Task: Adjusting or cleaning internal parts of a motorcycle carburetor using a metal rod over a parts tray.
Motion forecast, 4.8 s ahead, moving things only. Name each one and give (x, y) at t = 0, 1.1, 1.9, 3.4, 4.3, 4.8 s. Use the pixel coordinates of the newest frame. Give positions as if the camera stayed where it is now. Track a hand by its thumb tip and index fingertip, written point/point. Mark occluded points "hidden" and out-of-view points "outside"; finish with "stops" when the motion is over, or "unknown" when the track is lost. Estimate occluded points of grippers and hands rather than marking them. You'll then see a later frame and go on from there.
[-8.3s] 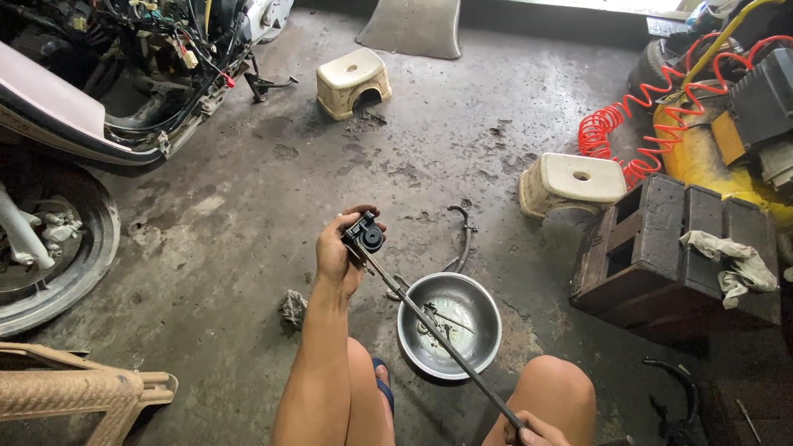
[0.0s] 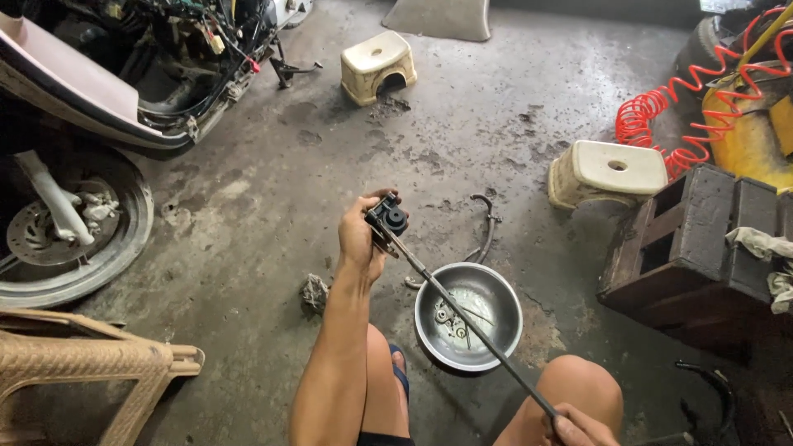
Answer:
small black carburetor-like part with metal bracket: (389, 219) (388, 223) (425, 218) (439, 294) (444, 298) (456, 312)
long metal T-handle socket wrench: (486, 341) (491, 328) (530, 329) (564, 337) (561, 344) (560, 335)
left hand: (373, 197)/(392, 190) (373, 205)/(387, 196) (411, 202)/(424, 194) (421, 284)/(429, 275) (425, 288)/(431, 278) (440, 299)/(449, 290)
right hand: (557, 408)/(547, 435) (585, 406)/(542, 356) (623, 435)/(557, 367) (556, 338)/(563, 338) (538, 339)/(545, 341) (541, 340)/(553, 345)

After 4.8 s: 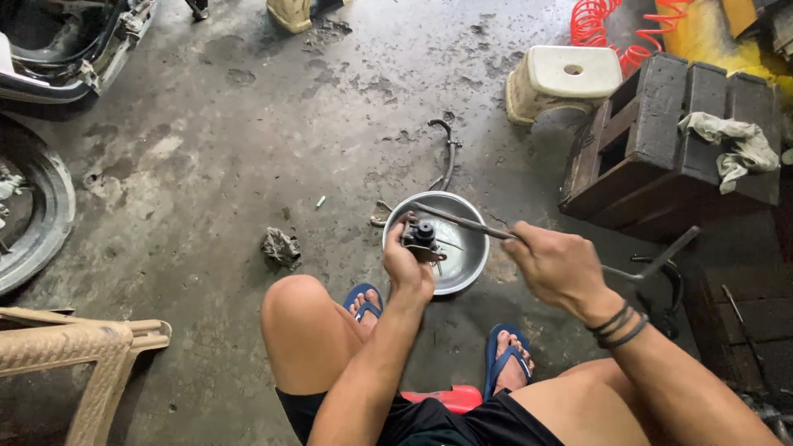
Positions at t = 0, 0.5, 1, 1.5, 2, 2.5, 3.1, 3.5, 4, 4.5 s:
small black carburetor-like part with metal bracket: (421, 238) (409, 228) (415, 225) (412, 225) (414, 222) (421, 220) (425, 222) (420, 222) (416, 225) (425, 229)
long metal T-handle socket wrench: (523, 240) (531, 259) (536, 262) (533, 260) (539, 238) (539, 242) (530, 247) (535, 244) (535, 250) (548, 255)
left hand: (403, 227)/(411, 216) (389, 219)/(395, 207) (394, 216)/(398, 204) (391, 216)/(396, 202) (392, 214)/(397, 201) (400, 210)/(404, 195) (400, 212)/(405, 197) (395, 215)/(401, 200) (391, 217)/(395, 204) (400, 219)/(405, 205)
right hand: (505, 248)/(518, 252) (508, 253)/(522, 269) (509, 254)/(525, 272) (500, 255)/(516, 265) (495, 239)/(508, 241) (491, 238)/(498, 235) (489, 241)/(497, 251) (484, 246)/(496, 243) (476, 246)/(479, 242) (474, 247)/(480, 248)

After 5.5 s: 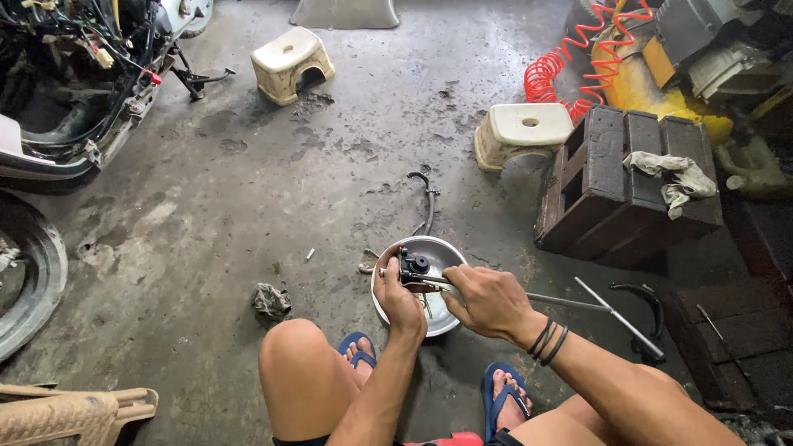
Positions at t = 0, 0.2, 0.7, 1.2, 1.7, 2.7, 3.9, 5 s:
small black carburetor-like part with metal bracket: (415, 269) (413, 269) (404, 273) (408, 271) (407, 275) (396, 269) (383, 271) (412, 281)
long metal T-handle socket wrench: (514, 294) (513, 287) (528, 292) (527, 293) (526, 303) (520, 273) (535, 325) (533, 321)
left hand: (393, 260)/(397, 246) (391, 260)/(394, 247) (382, 264)/(387, 252) (387, 264)/(392, 253) (390, 265)/(398, 253) (374, 261)/(380, 248) (358, 261)/(370, 246) (393, 270)/(405, 258)
right hand: (444, 291)/(449, 281) (450, 287)/(441, 273) (455, 286)/(433, 272) (449, 289)/(432, 271) (450, 290)/(431, 273) (446, 274)/(422, 270) (441, 299)/(411, 280) (479, 307)/(472, 308)

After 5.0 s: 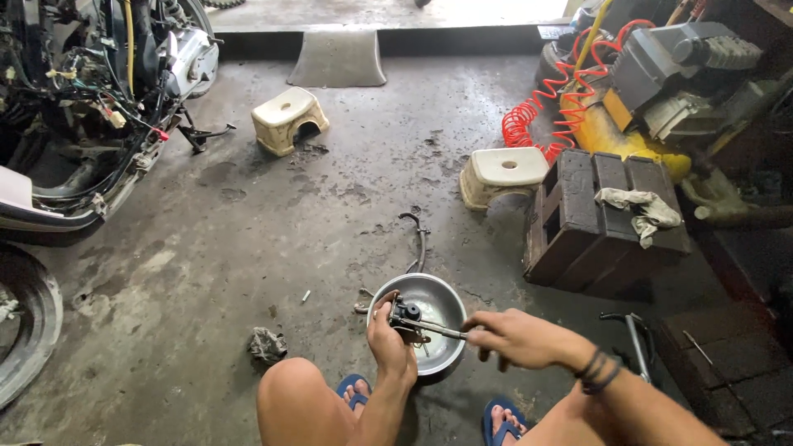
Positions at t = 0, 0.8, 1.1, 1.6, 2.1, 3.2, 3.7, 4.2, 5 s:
small black carburetor-like part with metal bracket: (405, 316) (363, 303) (361, 301) (381, 298) (389, 298) (395, 303) (415, 316) stops
long metal T-handle socket wrench: (520, 348) (479, 289) (470, 296) (487, 306) (490, 311) (476, 302) (443, 311) stops
left hand: (387, 306)/(398, 294) (344, 297)/(348, 286) (342, 297)/(345, 285) (362, 293)/(367, 281) (369, 294)/(373, 284) (368, 297)/(379, 286) (415, 300)/(408, 287) (410, 302)/(399, 291) (413, 310)/(400, 294)
right hand: (469, 337)/(464, 339) (473, 300)/(483, 294) (470, 297)/(477, 297) (476, 311)/(492, 313) (477, 318)/(490, 316) (452, 307)/(458, 304) (428, 319)/(429, 311) (426, 323)/(433, 318) (424, 324)/(437, 319)

